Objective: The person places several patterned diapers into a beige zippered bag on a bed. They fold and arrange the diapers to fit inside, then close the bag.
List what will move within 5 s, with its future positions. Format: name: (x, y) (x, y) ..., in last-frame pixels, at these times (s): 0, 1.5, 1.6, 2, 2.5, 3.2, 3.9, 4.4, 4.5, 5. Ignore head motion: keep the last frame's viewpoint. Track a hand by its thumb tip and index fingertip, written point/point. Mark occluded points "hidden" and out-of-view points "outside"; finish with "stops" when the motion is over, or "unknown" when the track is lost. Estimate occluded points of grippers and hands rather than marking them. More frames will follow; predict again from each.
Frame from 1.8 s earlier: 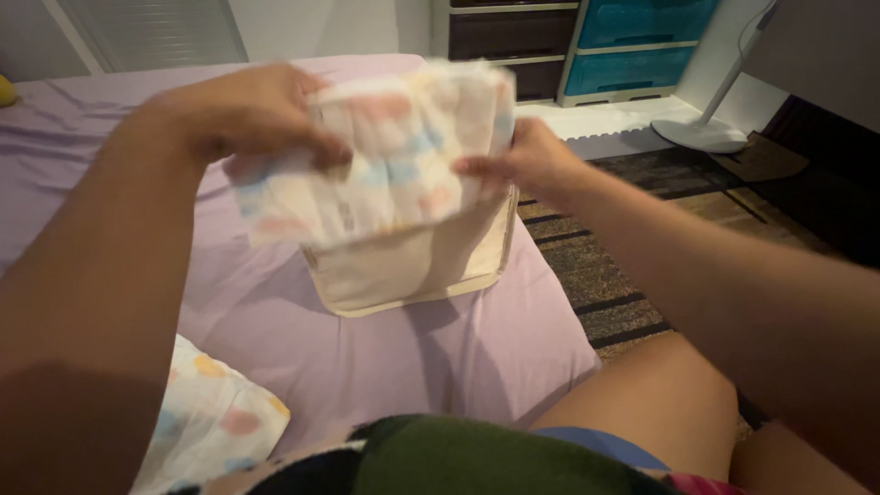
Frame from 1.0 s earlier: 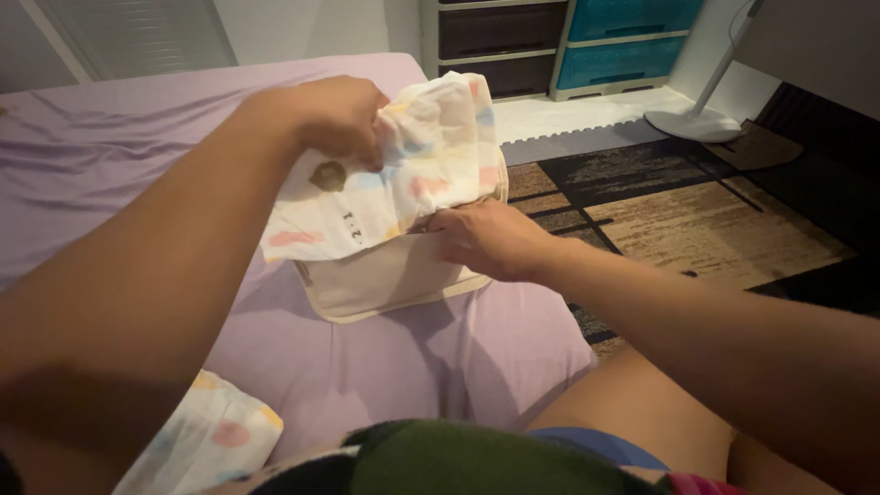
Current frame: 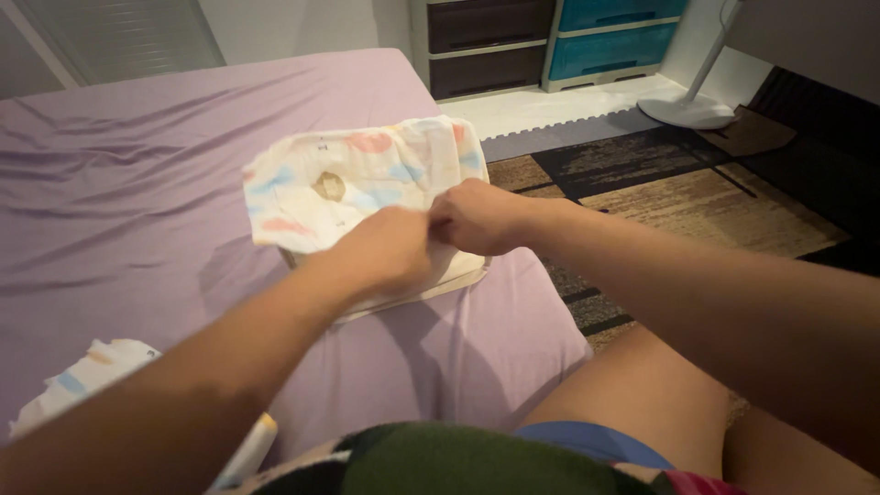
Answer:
beige toiletry bag: (440, 272) (370, 280) (371, 283) (381, 261) (372, 275) stops
patterned white diaper: (364, 182) (401, 204) (404, 209) (373, 210) (359, 228) (367, 233) (377, 257) (377, 252) (375, 241) (365, 250)
left hand: (428, 254)/(416, 251) (328, 284)/(328, 277) (328, 286)/(323, 279) (330, 260)/(324, 237) (303, 267)/(296, 228) (287, 256)/(286, 246) (326, 278)/(327, 272) (298, 269)/(294, 273) (307, 264)/(301, 266) (308, 265)/(316, 253)
right hand: (436, 238)/(431, 235) (427, 270)/(417, 277) (432, 271)/(425, 280) (421, 222)/(404, 199) (439, 241)/(404, 203) (436, 248)/(423, 235) (432, 274)/(421, 254) (444, 261)/(419, 256) (443, 261)/(422, 248) (418, 253)/(398, 243)

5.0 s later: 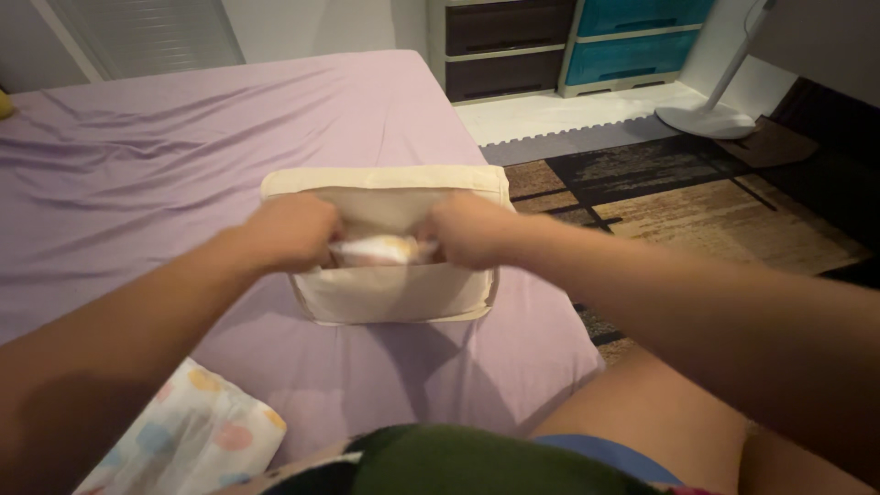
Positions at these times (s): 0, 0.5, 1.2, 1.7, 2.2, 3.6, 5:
beige toiletry bag: (389, 272) (388, 272) (387, 232) (369, 240) (361, 281) (420, 291) (397, 307)
patterned white diaper: (382, 250) (391, 249) (399, 250) (391, 264) (377, 290) stops
patterned white diaper: (179, 433) (179, 433) (179, 433) (179, 433) (172, 435) (318, 209) (303, 263)
left hand: (326, 264)/(334, 251) (312, 270)/(318, 265) (369, 282)/(333, 267) (344, 302)/(327, 288) (169, 413)/(222, 348) (401, 253)/(401, 228) (333, 313)/(339, 306)
right hand: (435, 254)/(415, 244) (458, 254)/(424, 239) (451, 287)/(439, 239) (452, 279)/(454, 259) (411, 274)/(385, 237) (432, 210)/(425, 157) (329, 263)/(298, 212)

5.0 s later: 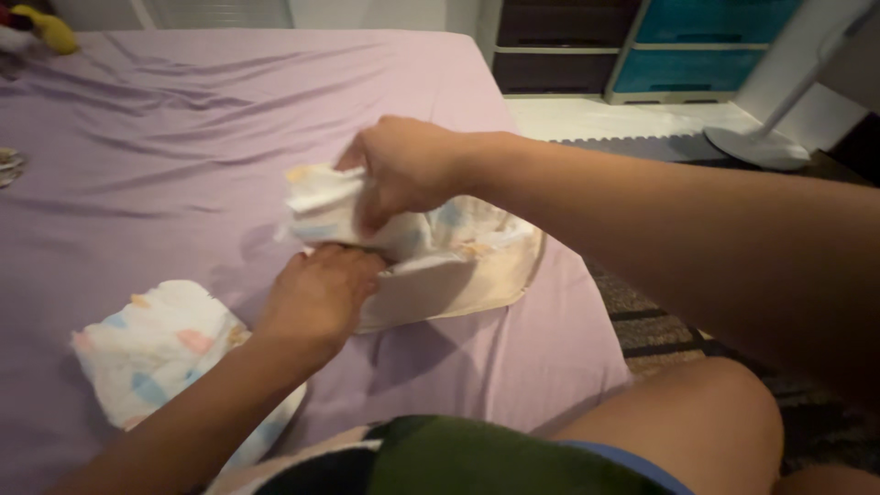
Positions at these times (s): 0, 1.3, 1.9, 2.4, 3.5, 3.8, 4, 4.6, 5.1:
beige toiletry bag: (433, 286) (412, 281) (392, 222) (379, 278) (395, 234) (399, 233) (390, 232) stops
patterned white diaper: (440, 257) (440, 257) (440, 257) (440, 257) (440, 257) (440, 257) (440, 257) (441, 277) (380, 274)
patterned white diaper: (385, 220) (425, 235) (439, 234) (434, 209) (435, 285) (437, 269) (433, 259) (428, 260) (389, 250)
left hand: (371, 283)/(377, 277) (347, 250)/(357, 252) (365, 273)/(363, 267) (395, 258)/(404, 205) (416, 306)/(402, 293) (403, 301)/(392, 299) (409, 292)/(395, 286) (405, 312)/(372, 285) (254, 280)/(225, 231)
right hand: (375, 232)/(348, 177) (493, 231)/(457, 217) (485, 242)/(457, 213) (477, 223)/(461, 191) (472, 277)/(443, 274) (484, 261)/(457, 261) (477, 264)/(460, 253) (466, 295)/(462, 272) (444, 293)/(418, 226)

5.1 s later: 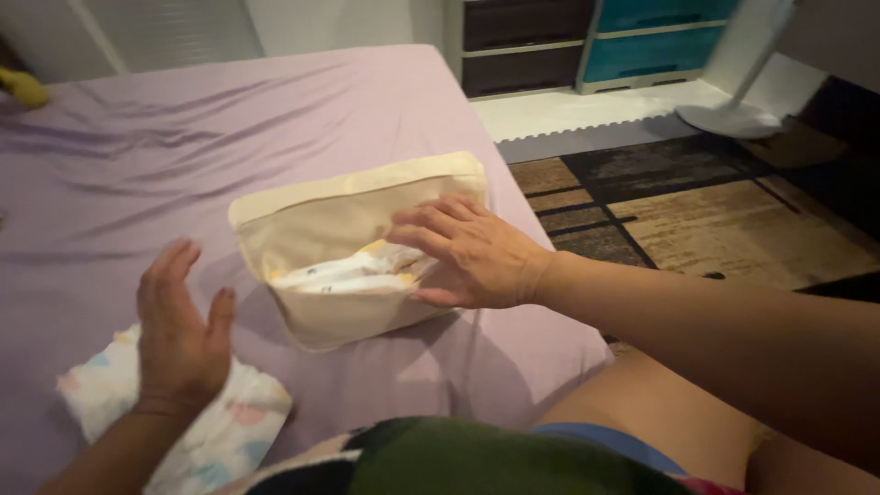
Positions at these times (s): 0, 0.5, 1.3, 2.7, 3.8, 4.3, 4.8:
beige toiletry bag: (357, 243) (350, 229) (376, 299) (325, 220) (381, 313) (346, 233) (340, 232)
patterned white diaper: (206, 419) (168, 411) (305, 166) (337, 255) (400, 225) (386, 270) (382, 252)
left hand: (234, 305)/(201, 260) (168, 350)/(146, 339) (260, 132)/(257, 110) (442, 293)/(424, 275) (369, 258)/(383, 233) (332, 312)/(337, 304) (347, 300)/(345, 294)
right hand: (418, 298)/(386, 237) (365, 338)/(320, 272) (396, 155)/(402, 98) (436, 233)/(426, 223) (462, 227)/(445, 221) (433, 268)/(416, 254) (422, 255)/(390, 233)

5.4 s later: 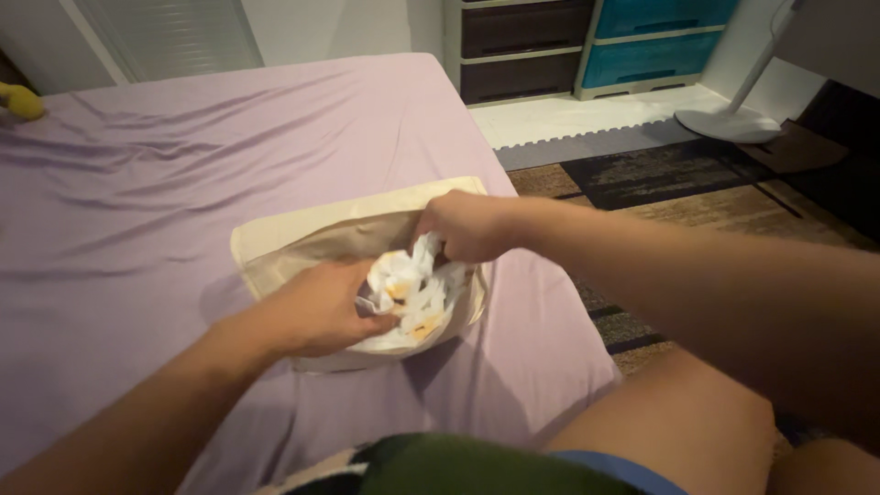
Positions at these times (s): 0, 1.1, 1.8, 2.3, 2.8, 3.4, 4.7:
beige toiletry bag: (351, 250) (365, 239) (348, 242) (368, 256) (366, 261) (388, 264) (419, 289)
patterned white diaper: (413, 334) (413, 334) (397, 315) (381, 302) (371, 294) (371, 294) hidden
patterned white diaper: (429, 302) (404, 283) (396, 293) (393, 280) (391, 268) (391, 268) hidden
patterned white diaper: (399, 275) (407, 261) (392, 255) (396, 248) (400, 242) (400, 242) hidden
left hand: (388, 318)/(388, 274) (369, 312)/(344, 283) (390, 346)/(391, 262) (393, 286)/(368, 295) (348, 172)/(336, 190) (348, 177)/(411, 201) (341, 222)/(335, 225)
right hand: (451, 255)/(418, 256) (465, 304)/(443, 261) (424, 334)/(401, 266) (406, 290)/(427, 276) (419, 293)/(420, 328) (484, 189)/(439, 198) (477, 259)/(460, 225)

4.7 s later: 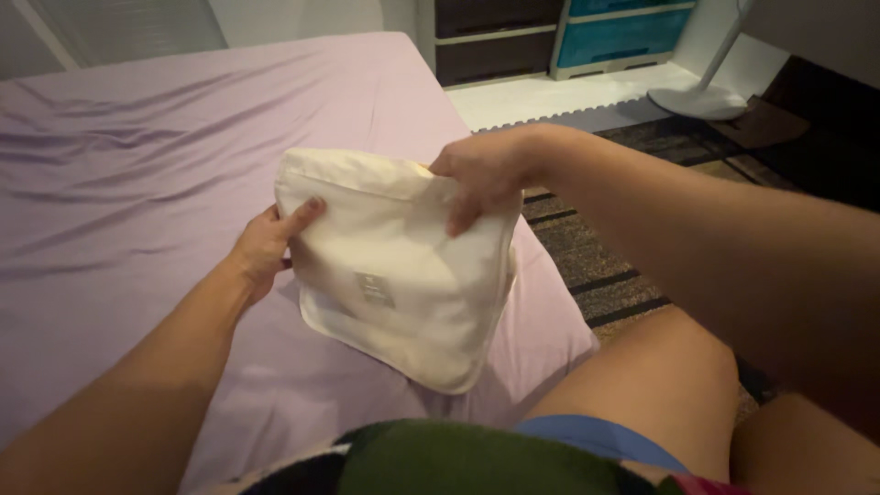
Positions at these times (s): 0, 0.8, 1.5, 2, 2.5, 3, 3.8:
beige toiletry bag: (399, 268) (372, 212) (371, 166) (378, 169) (381, 221) (370, 214) (291, 245)
left hand: (315, 202)/(311, 207) (260, 233)/(292, 227) (249, 68)/(267, 54) (209, 90)/(259, 92) (306, 277)/(318, 277) (298, 233)/(275, 220) (187, 262)/(185, 250)
right hand: (457, 234)/(439, 201) (485, 182)/(468, 201) (457, 203)/(447, 149) (538, 95)/(471, 135) (484, 191)/(491, 168) (458, 174)/(460, 157) (383, 230)/(407, 185)

